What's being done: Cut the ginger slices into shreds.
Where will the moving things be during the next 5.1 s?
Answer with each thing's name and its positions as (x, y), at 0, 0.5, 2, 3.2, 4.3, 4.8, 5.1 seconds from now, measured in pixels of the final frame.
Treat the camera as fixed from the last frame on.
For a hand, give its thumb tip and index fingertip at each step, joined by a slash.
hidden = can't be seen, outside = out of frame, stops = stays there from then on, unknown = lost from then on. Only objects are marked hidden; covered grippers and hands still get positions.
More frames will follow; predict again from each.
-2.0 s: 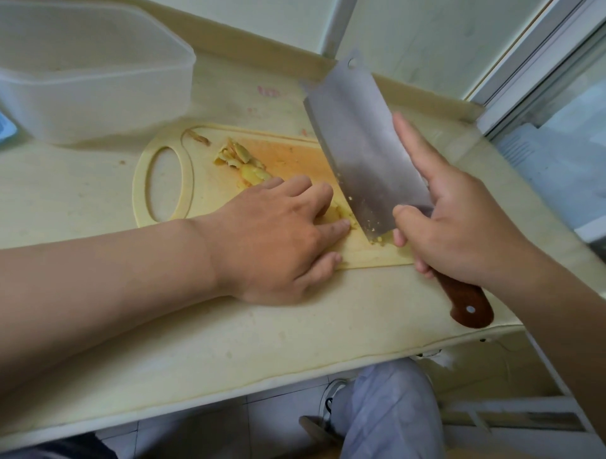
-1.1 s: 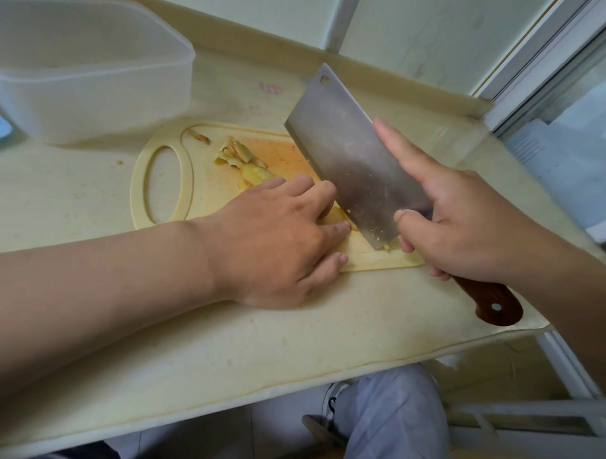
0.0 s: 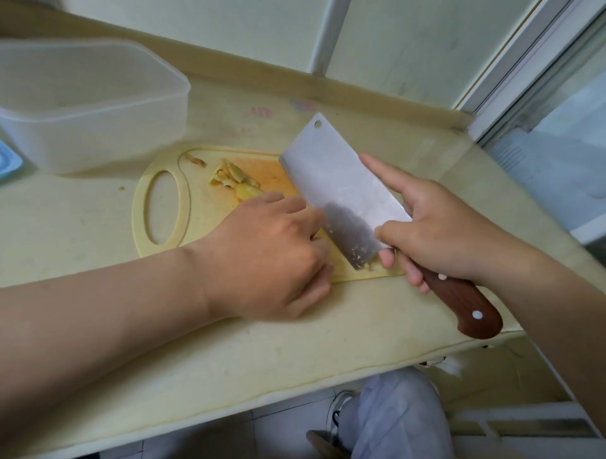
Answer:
cleaver with wooden handle: (371, 216) (392, 180) (358, 152) (354, 152) (363, 165) (373, 206) (376, 202)
ginger slice: (369, 262) (391, 219) (379, 194) hidden hidden hidden hidden
ginger slice: hidden hidden hidden (283, 145) (327, 232) (329, 228) (329, 227)
left hand: (329, 258)/(292, 257) (327, 257)/(293, 258) (316, 237)/(290, 242) (286, 151)/(291, 145) (321, 238)/(315, 236) (329, 257)/(318, 235) (331, 257)/(314, 240)
right hand: (387, 225)/(358, 142) (405, 190)/(377, 125) (369, 166)/(358, 96) (364, 171)/(357, 94) (376, 183)/(357, 110) (383, 214)/(348, 127) (388, 224)/(362, 131)

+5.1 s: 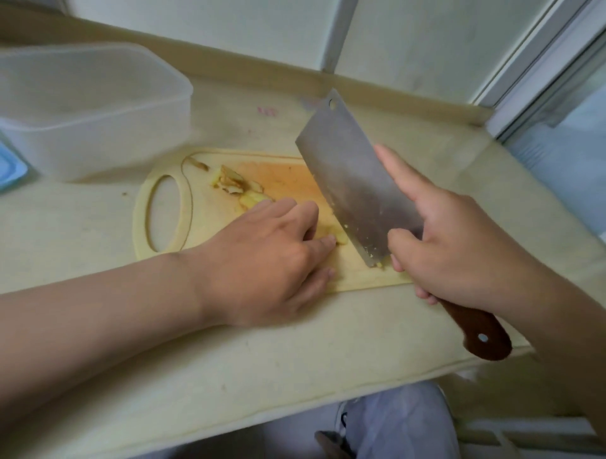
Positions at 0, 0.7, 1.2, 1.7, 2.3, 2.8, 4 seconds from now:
cleaver with wooden handle: (383, 208) (376, 206) (370, 191) (342, 170) (337, 171) (336, 178) (359, 196)
right hand: (396, 230)/(368, 133) (390, 226)/(363, 130) (380, 217)/(360, 115) (359, 197)/(329, 101) (355, 194)/(319, 101) (351, 191)/(310, 107) (379, 226)/(353, 125)

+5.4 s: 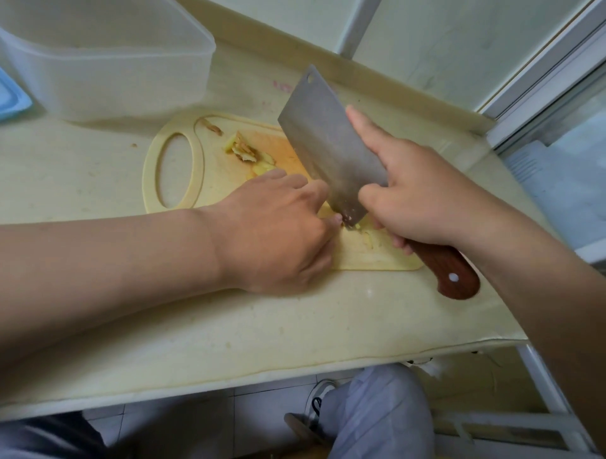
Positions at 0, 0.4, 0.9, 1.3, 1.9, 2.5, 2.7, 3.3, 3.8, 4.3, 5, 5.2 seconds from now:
cleaver with wooden handle: (358, 170) (395, 151) (388, 195) (404, 172) (388, 175) (382, 149) (395, 142) (386, 155) (392, 153) (388, 166) (390, 178) (393, 174)
ginger slice: (336, 215) (347, 214) (378, 243) (404, 212) (390, 218) hidden hidden hidden hidden hidden hidden hidden
ginger slice: hidden hidden hidden hidden hidden hidden hidden (255, 142) (346, 202) (340, 202) (352, 202) (350, 200)
left hand: (346, 236)/(334, 216) (334, 230)/(304, 233) (325, 217)/(293, 229) (326, 215)/(293, 227) (325, 215)/(294, 224) (320, 157)/(299, 153) (275, 133)/(270, 116) (258, 138)/(276, 124) (335, 181)/(341, 176) (327, 203)/(315, 205) (345, 217)/(337, 212) (338, 226)/(337, 211)
right hand: (370, 190)/(342, 96) (402, 167)/(391, 70) (401, 205)/(380, 123) (420, 182)/(399, 109) (404, 186)/(384, 109) (385, 167)/(396, 83) (390, 165)/(423, 79) (394, 175)/(396, 84) (400, 174)/(401, 89) (402, 182)/(393, 97) (400, 188)/(375, 100) (402, 191)/(388, 97)

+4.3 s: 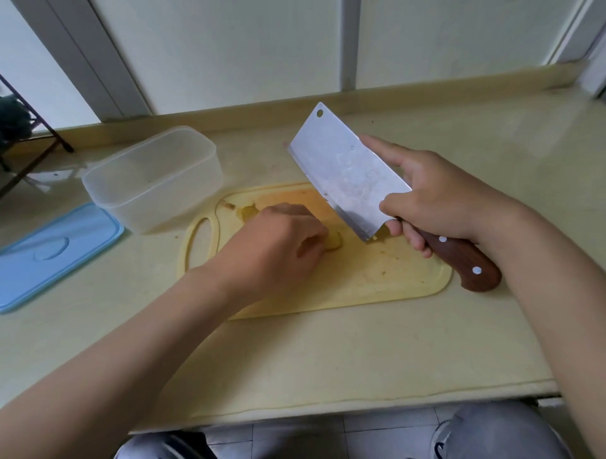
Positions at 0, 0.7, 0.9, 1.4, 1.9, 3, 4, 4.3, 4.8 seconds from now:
cleaver with wooden handle: (371, 192) (369, 205) (365, 203) (364, 211) (359, 203) (353, 194) (338, 206) (320, 180) (339, 200)
left hand: (315, 244)/(311, 247) (332, 255)/(334, 248) (325, 265)/(335, 247) (325, 263)/(334, 251) (321, 264)/(331, 252) (320, 266)/(333, 252) (320, 264)/(334, 251) stops
right hand: (393, 202)/(351, 130) (383, 212)/(331, 141) (383, 215)/(333, 139) (380, 219)/(324, 149) (383, 222)/(331, 144) (373, 215)/(330, 131) (356, 215)/(301, 149) (341, 200)/(302, 125) (356, 210)/(306, 144)

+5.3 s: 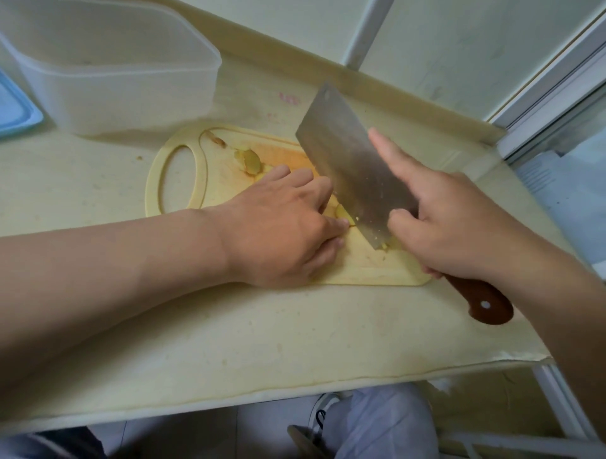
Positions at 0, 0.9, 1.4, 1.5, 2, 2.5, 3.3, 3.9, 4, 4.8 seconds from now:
cleaver with wooden handle: (382, 192) (353, 164) (378, 187) (373, 180) (336, 149) (378, 184) (341, 153) (376, 173) (374, 173) (374, 166)
left hand: (349, 234)/(339, 224) (348, 233)/(337, 223) (347, 234)/(339, 223) (347, 232)/(339, 223) (348, 236)/(338, 222) (345, 232)/(339, 224) (341, 231)/(325, 225) stops
right hand: (398, 211)/(367, 120) (374, 183)/(338, 94) (399, 211)/(371, 119) (393, 205)/(367, 113) (355, 163)/(321, 77) (400, 212)/(380, 116) (360, 172)/(331, 81) (394, 207)/(386, 107) (395, 205)/(381, 108) (390, 202)/(392, 101)

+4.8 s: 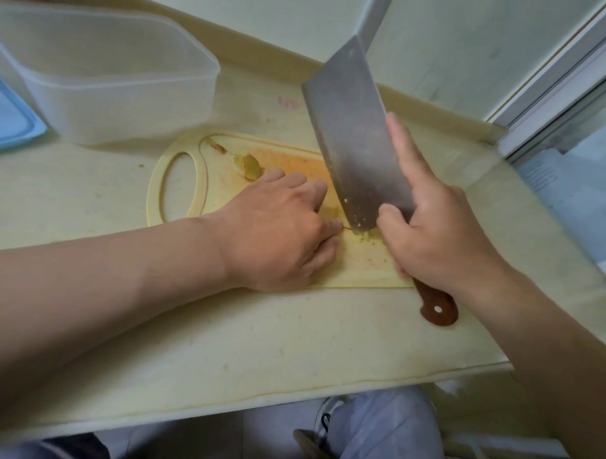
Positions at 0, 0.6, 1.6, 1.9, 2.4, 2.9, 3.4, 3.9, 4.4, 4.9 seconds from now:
cleaver with wooden handle: (373, 168) (366, 183) (393, 183) (392, 199) (407, 186) (400, 174) (397, 170) (400, 173) (406, 173) (394, 178)
ginger slice: (341, 219) (340, 220) (345, 218) (383, 238) (400, 219) stops
ginger slice: hidden hidden hidden hidden hidden hidden hidden (260, 164) (347, 206) (348, 235)
left hand: (345, 231)/(327, 229) (345, 231)/(326, 230) (335, 225)/(301, 234) (331, 225)/(295, 236) (332, 222)/(295, 232) (320, 215)/(298, 216) (268, 161)/(278, 143) (262, 154)/(277, 147) (325, 210)/(333, 202) (344, 242)/(335, 236)
right hand: (389, 205)/(388, 104) (387, 206)/(359, 114) (406, 207)/(400, 107) (402, 207)/(378, 129) (413, 195)/(405, 130) (403, 189)/(400, 122) (400, 186)/(411, 104) (399, 189)/(418, 103) (407, 187)/(430, 102) (401, 196)/(404, 116)

